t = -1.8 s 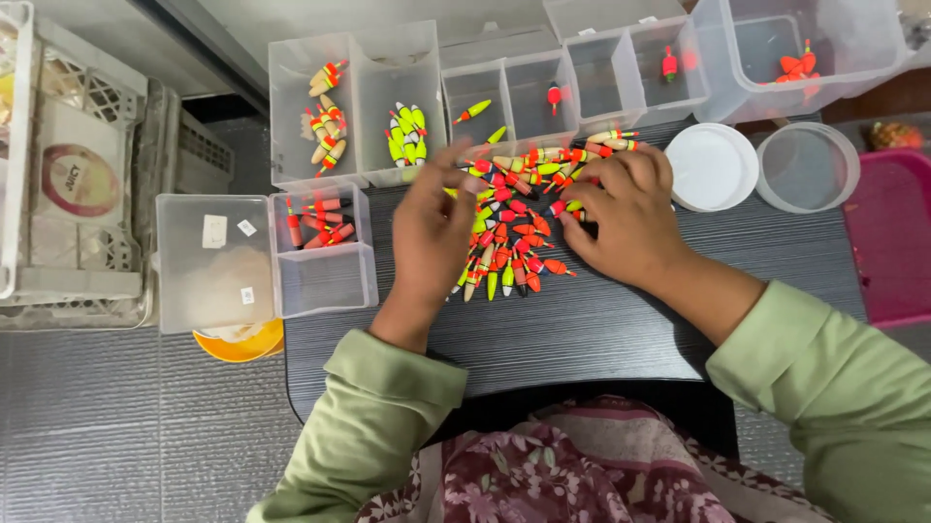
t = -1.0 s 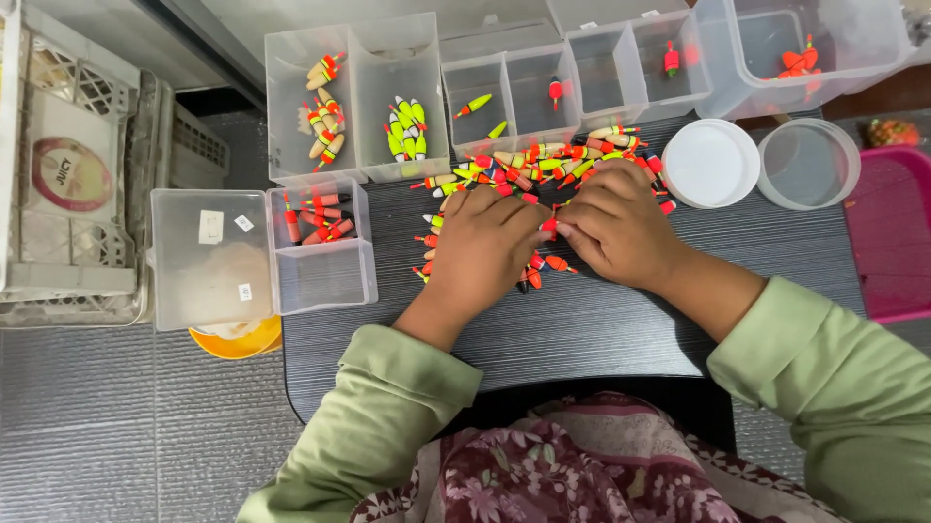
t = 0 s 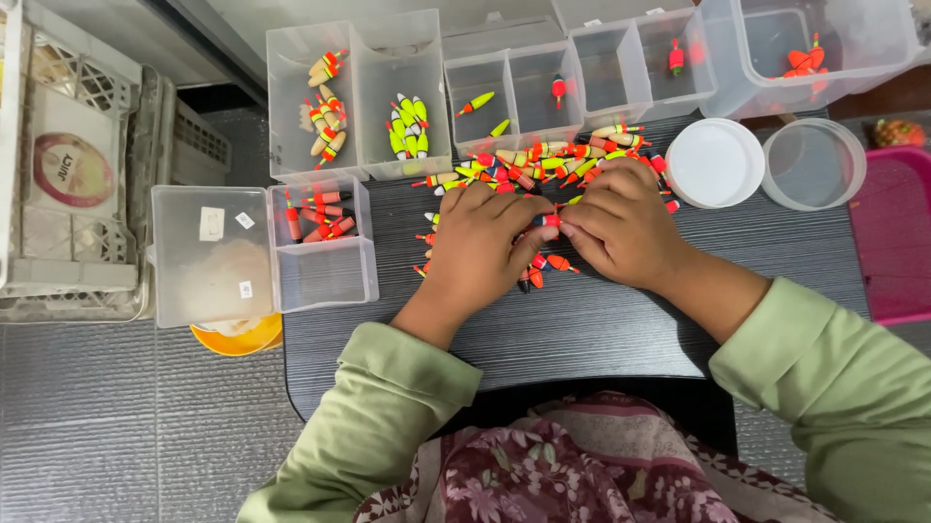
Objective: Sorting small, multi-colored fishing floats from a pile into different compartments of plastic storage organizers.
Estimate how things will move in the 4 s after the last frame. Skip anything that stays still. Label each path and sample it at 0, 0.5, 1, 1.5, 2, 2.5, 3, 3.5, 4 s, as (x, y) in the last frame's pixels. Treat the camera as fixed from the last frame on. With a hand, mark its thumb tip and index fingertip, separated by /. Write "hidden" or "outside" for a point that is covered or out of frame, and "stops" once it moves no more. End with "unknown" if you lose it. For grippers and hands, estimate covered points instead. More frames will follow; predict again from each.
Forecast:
round red and dark float: (550, 221) (551, 222) (551, 222) (552, 220) (553, 221) (553, 220) (552, 220) (552, 220) (574, 105)
left hand: (552, 230)/(549, 205) (550, 227)/(546, 206) (547, 226)/(541, 212) (549, 229)/(541, 211) (549, 230)/(541, 213) (547, 228)/(542, 208) (547, 228)/(544, 209) (545, 226)/(543, 206) (524, 208)/(522, 183)
right hand: (563, 223)/(562, 212) (562, 222)/(560, 212) (563, 221)/(561, 212) (563, 221)/(561, 212) (563, 222)/(561, 214) (564, 220)/(560, 214) (562, 221)/(560, 213) (561, 221)/(558, 212) (601, 124)/(595, 88)

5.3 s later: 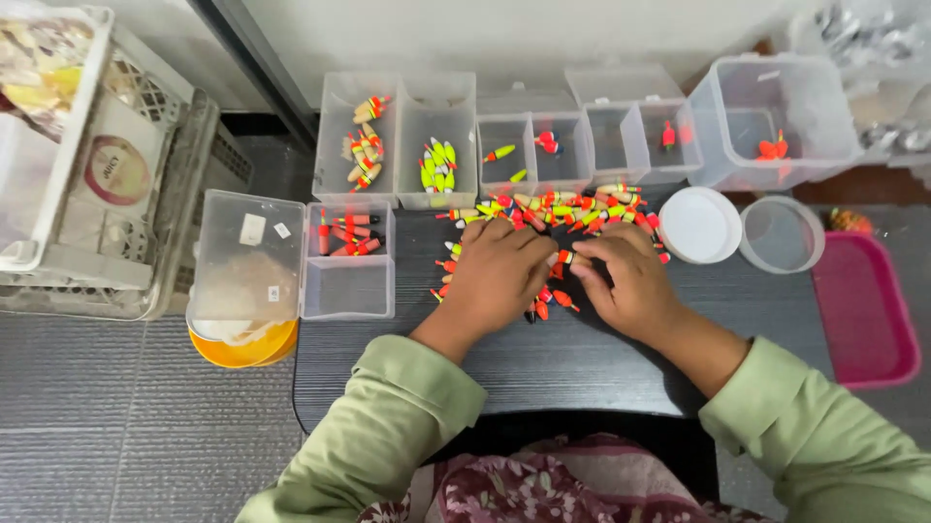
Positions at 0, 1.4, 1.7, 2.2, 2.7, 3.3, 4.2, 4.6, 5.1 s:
tan float with orange band: (567, 257) (570, 257) (570, 259) (572, 257) (572, 256) (573, 258) (481, 181) hidden hidden
left hand: (549, 263)/(549, 254) (548, 259)/(542, 268) (550, 257)/(541, 266) (553, 263)/(550, 256) (552, 260)/(546, 257) (553, 259)/(547, 255) (459, 206)/(458, 204) (359, 190)/(341, 175) (380, 188)/(372, 173)

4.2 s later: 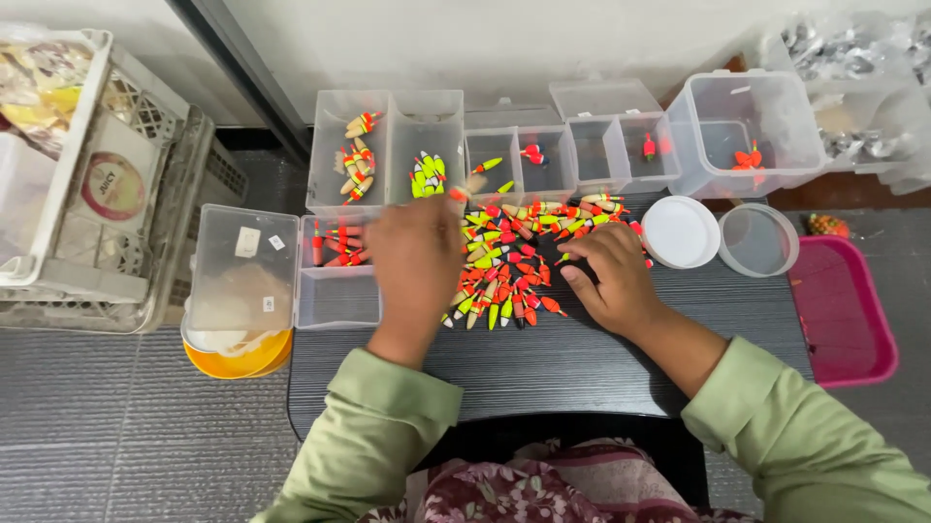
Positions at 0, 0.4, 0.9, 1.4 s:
left hand: (447, 213)/(446, 211) (351, 199)/(334, 185) (371, 197)/(363, 182) (468, 228)/(470, 212)

